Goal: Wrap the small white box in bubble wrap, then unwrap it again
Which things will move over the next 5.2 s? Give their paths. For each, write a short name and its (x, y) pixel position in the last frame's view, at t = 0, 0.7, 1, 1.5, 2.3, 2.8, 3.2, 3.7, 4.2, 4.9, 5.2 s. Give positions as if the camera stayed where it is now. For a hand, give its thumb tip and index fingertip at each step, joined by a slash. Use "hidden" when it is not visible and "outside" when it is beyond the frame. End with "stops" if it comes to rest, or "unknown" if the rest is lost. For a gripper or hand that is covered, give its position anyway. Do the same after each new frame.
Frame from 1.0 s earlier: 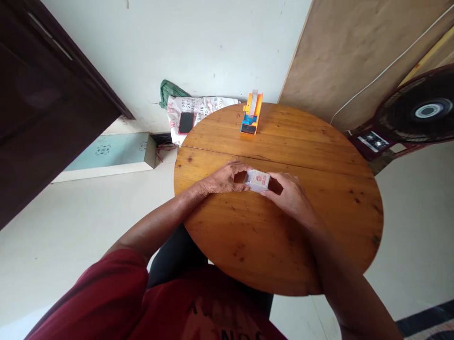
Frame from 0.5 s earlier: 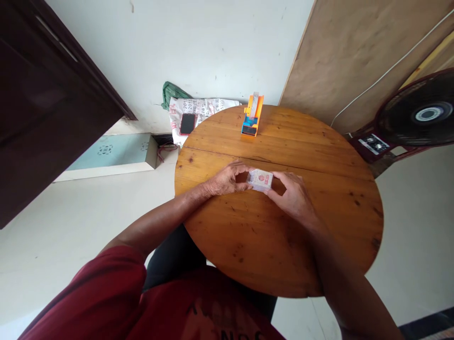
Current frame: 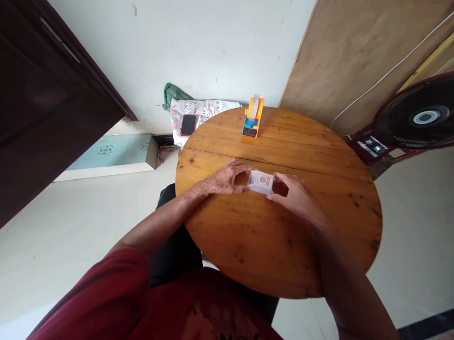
left hand: (247, 190)/(254, 170) (247, 188)/(255, 172) (248, 187)/(254, 175) (250, 188)/(255, 178) (268, 174)/(268, 168) (272, 171)/(265, 171) (268, 179)/(264, 182) (261, 185)/(264, 185) (247, 188)/(257, 175) (248, 184)/(261, 170) (251, 184)/(257, 184)
right hand: (270, 194)/(270, 177) (268, 193)/(268, 179) (267, 191)/(268, 185) (268, 192)/(268, 184) (267, 192)/(270, 187) (268, 191)/(271, 189) (268, 191)/(270, 189) (269, 192)/(269, 188) (267, 191)/(270, 188) (271, 195)/(274, 179) (271, 192)/(271, 186)

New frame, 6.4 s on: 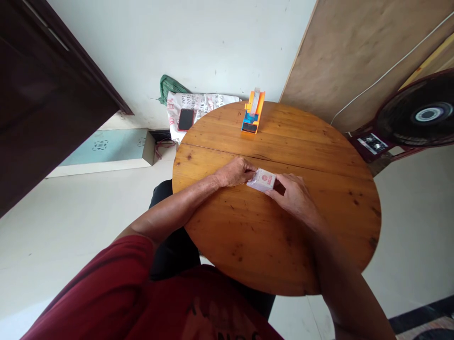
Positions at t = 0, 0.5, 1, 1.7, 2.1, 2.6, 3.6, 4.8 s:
small white box with red logo: (264, 180) (264, 181) (264, 182) (265, 182) (263, 182) (264, 183) (268, 193) (263, 185)
bubble wrap sheet: (262, 181) (261, 182) (262, 183) (263, 182) (260, 183) (262, 184) (271, 188) (264, 189)
left hand: (252, 176)/(253, 183) (252, 176)/(254, 182) (251, 174)/(260, 171) (249, 169)/(259, 165) (258, 173)/(265, 174) (256, 173)/(264, 170) (265, 205)/(278, 164) (265, 173)/(262, 176)
right hand: (268, 189)/(268, 184) (268, 191)/(269, 183) (272, 196)/(271, 179) (276, 187)/(275, 171) (269, 180)/(265, 181) (271, 175)/(268, 180) (297, 169)/(291, 172) (319, 166)/(313, 163)

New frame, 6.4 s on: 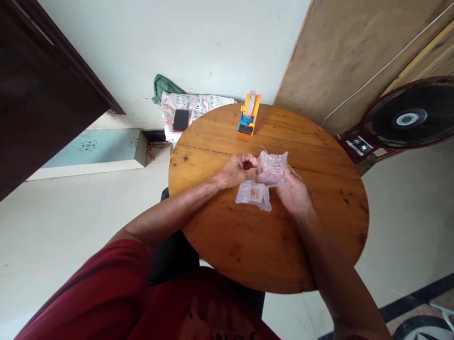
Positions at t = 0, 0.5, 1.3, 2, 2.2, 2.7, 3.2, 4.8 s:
small white box with red logo: (255, 195) (255, 195) (255, 195) (255, 195) (255, 195) (255, 195) (259, 190) (272, 183)
bubble wrap sheet: (262, 181) (266, 170) (261, 173) (264, 173) (267, 178) (261, 187) (260, 190) (258, 191)
left hand: (267, 173)/(255, 169) (246, 148)/(238, 150) (259, 187)/(262, 179) (259, 183)/(257, 175) (262, 185)/(260, 177) (246, 216)/(239, 221) (245, 219)/(243, 223) (249, 213)/(245, 216)
right hand: (285, 167)/(278, 169) (296, 164)/(294, 170) (293, 179)/(299, 164) (271, 182)/(268, 172) (280, 177)/(273, 173) (274, 187)/(273, 192) (267, 194)/(263, 182) (271, 191)/(268, 173)

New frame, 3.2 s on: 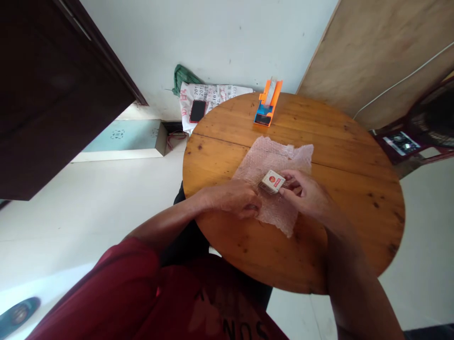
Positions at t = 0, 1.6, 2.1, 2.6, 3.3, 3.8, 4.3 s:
small white box with red logo: (272, 182) (287, 178) (288, 178) (288, 178) (297, 175) (311, 174) (338, 174)
left hand: (255, 212)/(253, 216) (260, 207)/(255, 210) (271, 204)/(273, 185) (272, 211)/(276, 183) (274, 216)/(274, 187) (276, 220)/(278, 188) (276, 221)/(278, 188)
right hand: (281, 190)/(278, 176) (286, 187)/(284, 168) (288, 187)/(284, 169) (288, 187)/(284, 170) (297, 182)/(296, 173) (308, 180)/(310, 172) (333, 178)/(339, 167)

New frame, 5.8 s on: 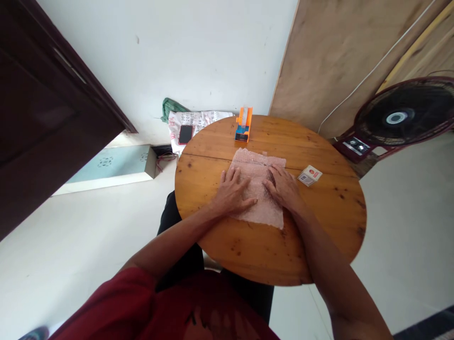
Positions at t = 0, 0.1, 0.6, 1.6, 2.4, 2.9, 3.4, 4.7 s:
small white box with red logo: (310, 176) (310, 176) (310, 176) (310, 176) (310, 176) hidden hidden (233, 175)
left hand: (257, 202)/(250, 181) (257, 202)/(250, 180) (258, 201)/(248, 181) (253, 196)/(243, 177) (261, 221)/(265, 196) stops
right hand: (266, 180)/(267, 169) (266, 180)/(268, 169) (267, 178)/(269, 167) (266, 180)/(268, 169) (269, 179)/(270, 169) (289, 171)/(290, 162) unknown

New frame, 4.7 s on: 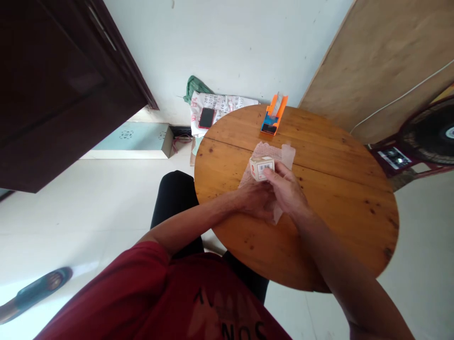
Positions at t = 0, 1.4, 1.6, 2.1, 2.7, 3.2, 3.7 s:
small white box with red logo: (262, 168) (279, 180) (274, 178) stops
right hand: (264, 168)/(261, 164) (274, 187)/(279, 171) (273, 190)/(278, 170) (278, 191)/(277, 174) stops

